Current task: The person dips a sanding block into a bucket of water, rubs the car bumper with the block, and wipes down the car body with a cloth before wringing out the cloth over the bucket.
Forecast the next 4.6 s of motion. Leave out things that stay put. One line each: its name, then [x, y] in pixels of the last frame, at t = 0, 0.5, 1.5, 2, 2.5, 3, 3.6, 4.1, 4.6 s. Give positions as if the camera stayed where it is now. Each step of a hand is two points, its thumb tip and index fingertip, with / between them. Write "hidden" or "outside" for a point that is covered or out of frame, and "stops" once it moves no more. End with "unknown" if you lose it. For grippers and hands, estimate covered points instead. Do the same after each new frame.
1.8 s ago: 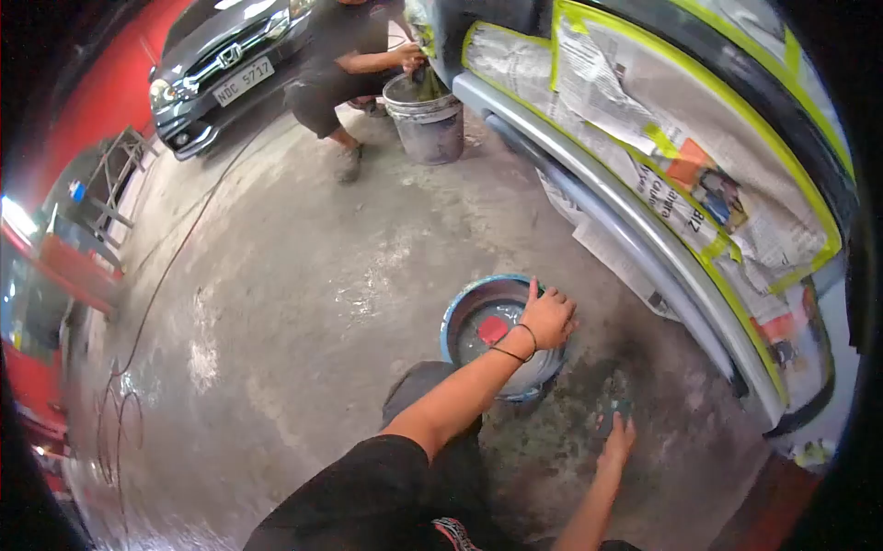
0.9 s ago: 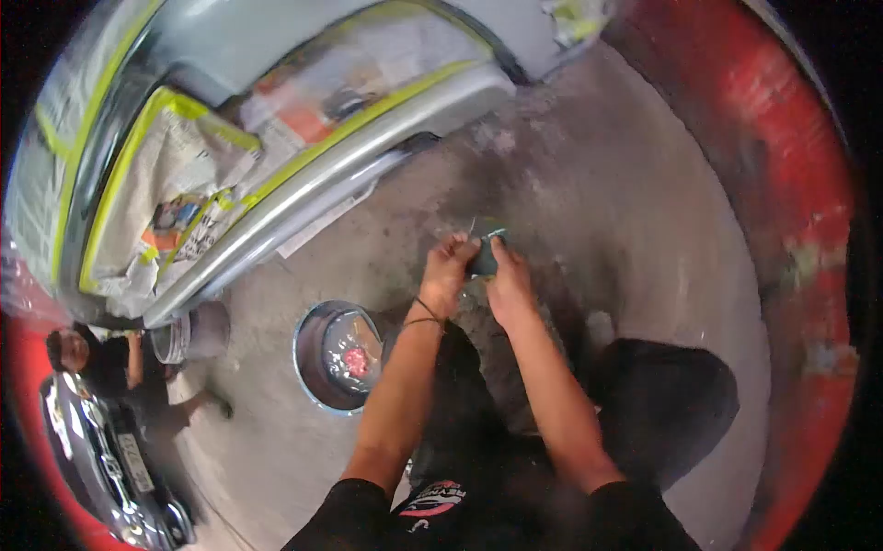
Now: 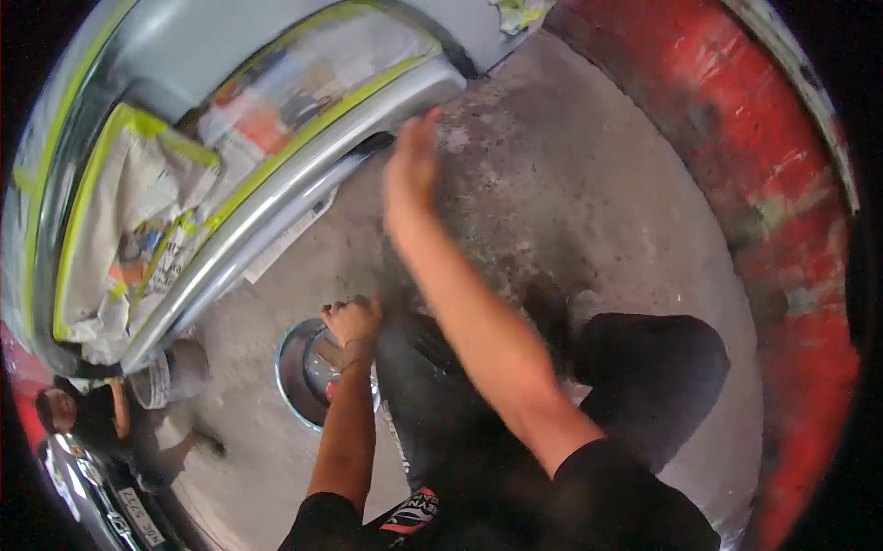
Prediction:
sanding block with dark sandpaper: [424, 181] [402, 135] [467, 85] [487, 55] [498, 64] [500, 58] [500, 130] [490, 112] [479, 94]
right hand: [412, 120]/[437, 112] [403, 141]/[430, 126] [465, 94]/[471, 83] [485, 68]/[503, 56] [499, 62]/[510, 55] [487, 75]/[501, 55] [508, 118]/[503, 108] [454, 69]/[473, 37] [477, 109]/[484, 88]

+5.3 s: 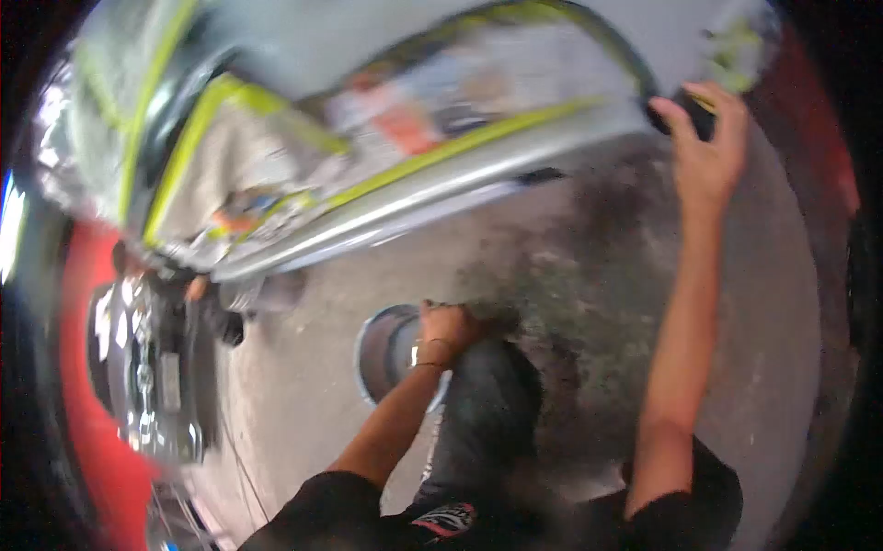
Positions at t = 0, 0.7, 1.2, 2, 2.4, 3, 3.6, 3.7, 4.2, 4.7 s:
sanding block with dark sandpaper: [694, 113] [697, 173] [690, 176] [701, 108] [713, 115] [674, 182] [735, 124] [712, 117] [707, 113] [700, 118]
right hand: [663, 100]/[690, 89] [673, 150]/[692, 156] [684, 174]/[695, 172] [686, 134]/[703, 104] [698, 137]/[720, 113] [678, 181]/[685, 171] [745, 115]/[732, 129] [725, 105]/[707, 123] [727, 98]/[708, 112] [725, 102]/[713, 114]

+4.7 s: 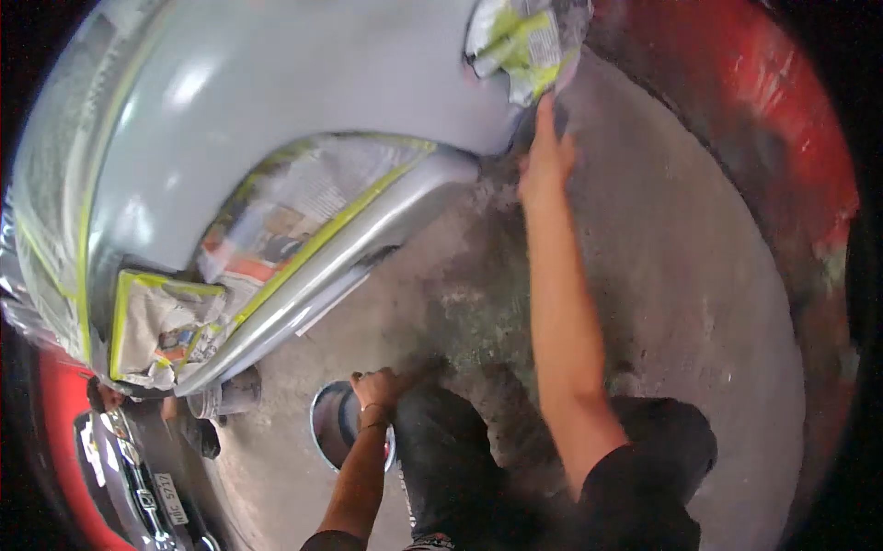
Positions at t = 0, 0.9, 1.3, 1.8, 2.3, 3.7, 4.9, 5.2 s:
sanding block with dark sandpaper: [533, 127] [313, 449] [367, 440] [375, 434] [367, 441] hidden hidden hidden
left hand: [402, 376]/[390, 381] [385, 490]/[382, 480] [375, 453]/[374, 457] [382, 448]/[383, 447] [376, 451]/[377, 454] [478, 450]/[477, 440] [486, 536]/[489, 522] [490, 531]/[491, 516]
right hand: [547, 100]/[551, 113] [307, 447]/[316, 430] [404, 390]/[412, 354] outside outside [592, 417]/[579, 401] [508, 437]/[494, 422] [503, 432]/[487, 417]

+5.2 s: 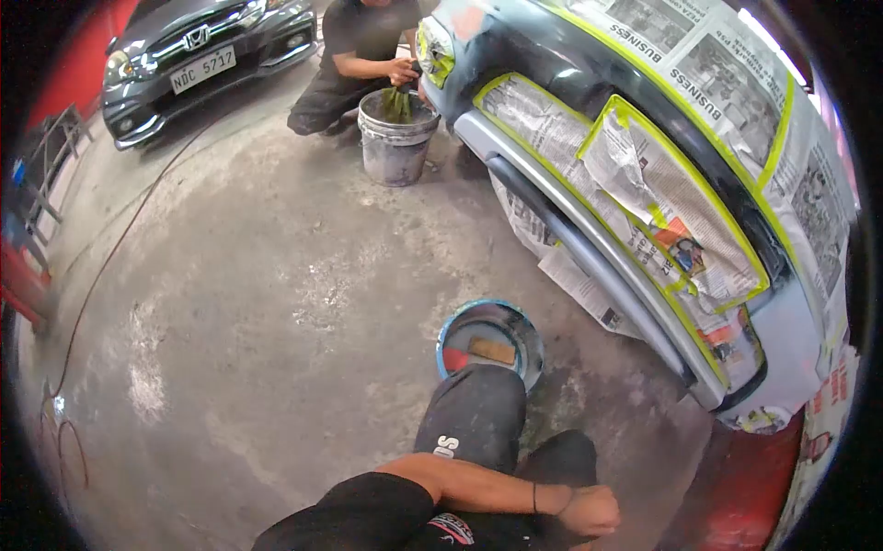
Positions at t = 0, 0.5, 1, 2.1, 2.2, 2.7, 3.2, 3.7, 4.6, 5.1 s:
pink cloth: hidden hidden hidden [656, 398] [615, 368] [489, 367] [580, 372] [608, 418] [577, 411] [639, 414]
left hand: [606, 533]/[600, 526] [576, 486]/[587, 483] [564, 471]/[567, 466] [627, 414]/[646, 389] [602, 368]/[612, 354] [476, 373]/[498, 365] [583, 364]/[585, 369] [606, 417]/[610, 410] [569, 416]/[573, 403] [616, 415]/[651, 398]
right hand: [572, 487]/[574, 471] [575, 491]/[576, 474] [570, 535]/[573, 519] [722, 386]/[722, 374] [680, 387]/[681, 377] [606, 446]/[610, 432] [598, 406]/[595, 393] [618, 402]/[596, 397] [585, 414]/[589, 408] [637, 409]/[629, 419]

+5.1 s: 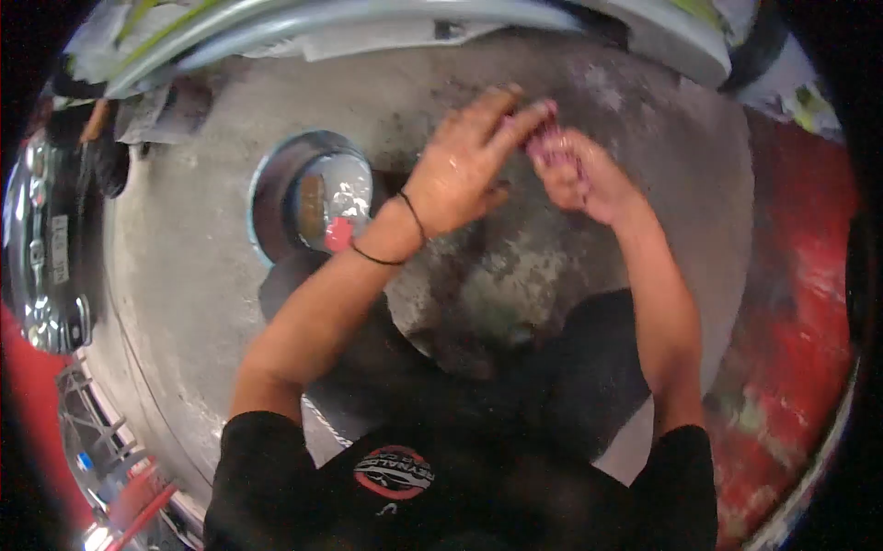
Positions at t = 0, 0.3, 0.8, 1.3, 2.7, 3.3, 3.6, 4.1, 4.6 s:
pink cloth: [552, 149] [505, 196] [485, 137] hidden hidden hidden hidden [484, 162] [495, 147]
left hand: [504, 174]/[540, 111] [483, 198]/[482, 191] [461, 154]/[466, 106] [476, 212]/[476, 199] [453, 235]/[454, 219] [481, 207]/[491, 175] [485, 231]/[485, 224] [497, 191]/[475, 172] [473, 129]/[498, 138]
right hand: [547, 140]/[545, 165] [497, 215]/[513, 208] [489, 156]/[485, 157] [494, 219]/[500, 208] [457, 236]/[472, 217] [492, 196]/[467, 234] [493, 245]/[495, 244] [500, 182]/[488, 152] [488, 179]/[494, 154]

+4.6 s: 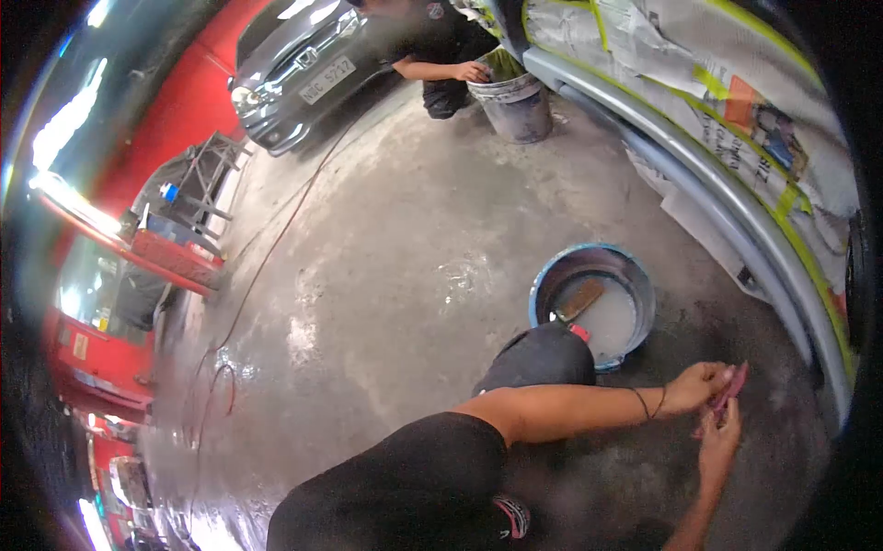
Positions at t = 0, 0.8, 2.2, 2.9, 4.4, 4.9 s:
pink cloth: [726, 393] [741, 452] [676, 275] hidden hidden hidden
left hand: [730, 376]/[730, 388] [711, 446]/[714, 432] [638, 254]/[671, 235] unknown
right hand: [709, 407]/[719, 394] [788, 445]/[789, 426] [705, 426]/[693, 408] [668, 444]/[670, 424] [684, 437]/[691, 420] [686, 446]/[691, 431]

